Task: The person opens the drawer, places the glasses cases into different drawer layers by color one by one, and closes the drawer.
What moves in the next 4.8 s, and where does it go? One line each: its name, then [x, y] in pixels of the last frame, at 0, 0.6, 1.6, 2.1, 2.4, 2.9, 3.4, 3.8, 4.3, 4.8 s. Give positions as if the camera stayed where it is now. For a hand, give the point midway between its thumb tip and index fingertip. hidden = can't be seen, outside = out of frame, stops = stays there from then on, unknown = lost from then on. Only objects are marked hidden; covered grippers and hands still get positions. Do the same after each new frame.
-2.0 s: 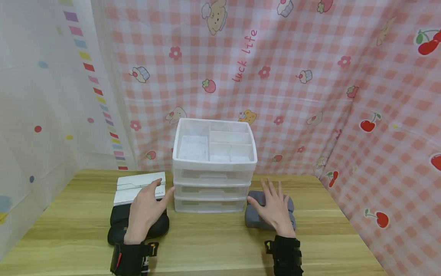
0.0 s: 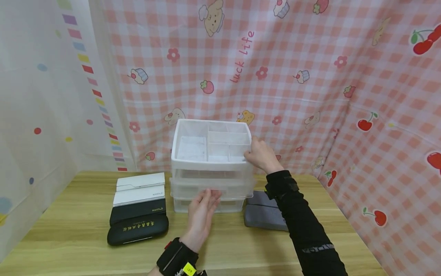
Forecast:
clear plastic top drawer: [212, 187] [214, 203] stops
black oval glasses case: [138, 229] [138, 229] [138, 229] [141, 228] [141, 227] [135, 222] [133, 184] [167, 167] [204, 179] [210, 190]
left hand: [213, 187] [215, 208] [180, 223] [152, 224] [150, 224] [145, 216] [143, 181] [175, 167] [210, 178] [215, 190]

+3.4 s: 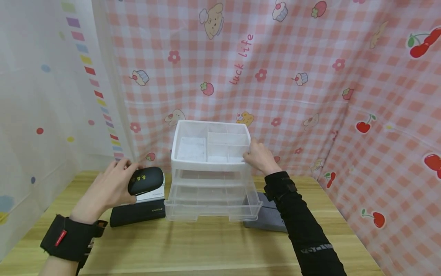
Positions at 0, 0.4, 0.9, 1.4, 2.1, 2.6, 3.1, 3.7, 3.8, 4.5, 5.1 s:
black oval glasses case: [134, 183] [167, 167] [203, 179] [209, 190] [209, 181] [208, 177] stops
left hand: [143, 180] [175, 167] [209, 178] [214, 190] [207, 181] [204, 177] [202, 180] [175, 170] [167, 172] [153, 208] [149, 209]

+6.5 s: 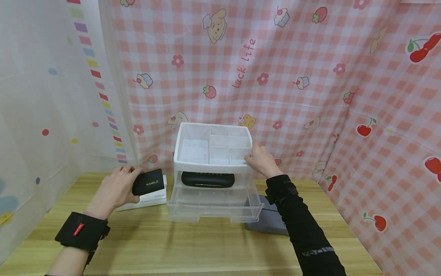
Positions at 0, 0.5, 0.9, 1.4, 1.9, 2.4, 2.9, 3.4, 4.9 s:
black rectangular glasses case: [136, 186] [147, 170] [169, 171] [195, 175] [205, 183] [209, 191] [207, 194] [205, 193] [203, 177]
left hand: [144, 182] [155, 170] [176, 169] [203, 175] [213, 183] [216, 189] [213, 193] [220, 202] [224, 203]

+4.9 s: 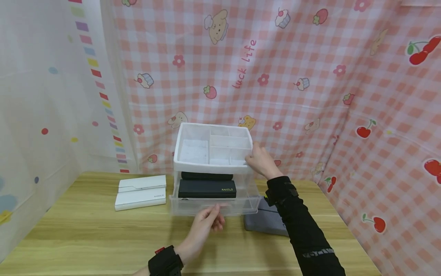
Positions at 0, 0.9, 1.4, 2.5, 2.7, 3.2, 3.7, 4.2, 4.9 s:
clear plastic top drawer: [215, 203] [212, 186] [212, 182] stops
clear plastic middle drawer: hidden hidden [214, 196] [214, 196] [212, 196] [212, 196] [212, 202] [212, 211] [212, 219]
left hand: [224, 203] [218, 188] [218, 179] [210, 191] [208, 189] [205, 188] [207, 198] [209, 211] [211, 223]

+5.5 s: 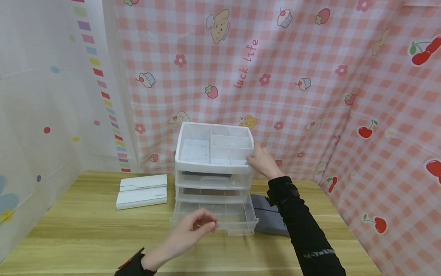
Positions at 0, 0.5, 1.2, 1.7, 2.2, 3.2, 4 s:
white glasses case with logo: [141, 198] [141, 198] [142, 196] [143, 201] [142, 199] [176, 186] [211, 201]
left hand: [216, 219] [164, 183] [154, 195] [154, 198] [152, 197] [184, 188] [217, 202]

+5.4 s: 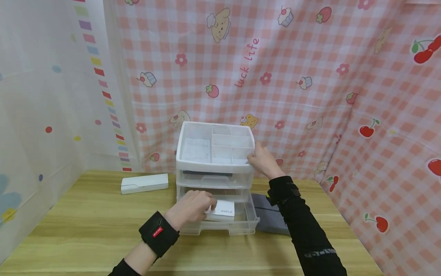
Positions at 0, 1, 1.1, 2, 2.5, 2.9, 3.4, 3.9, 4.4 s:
white glasses case with logo: [210, 209] [212, 195] stops
white glasses case with flap: [145, 183] [145, 183] [145, 183] [145, 183] [145, 183] [146, 183] [146, 183] [148, 190] [147, 197]
left hand: [208, 209] [210, 201] [212, 199] [171, 183] [160, 179] [155, 183] [155, 184] [154, 189] [153, 196]

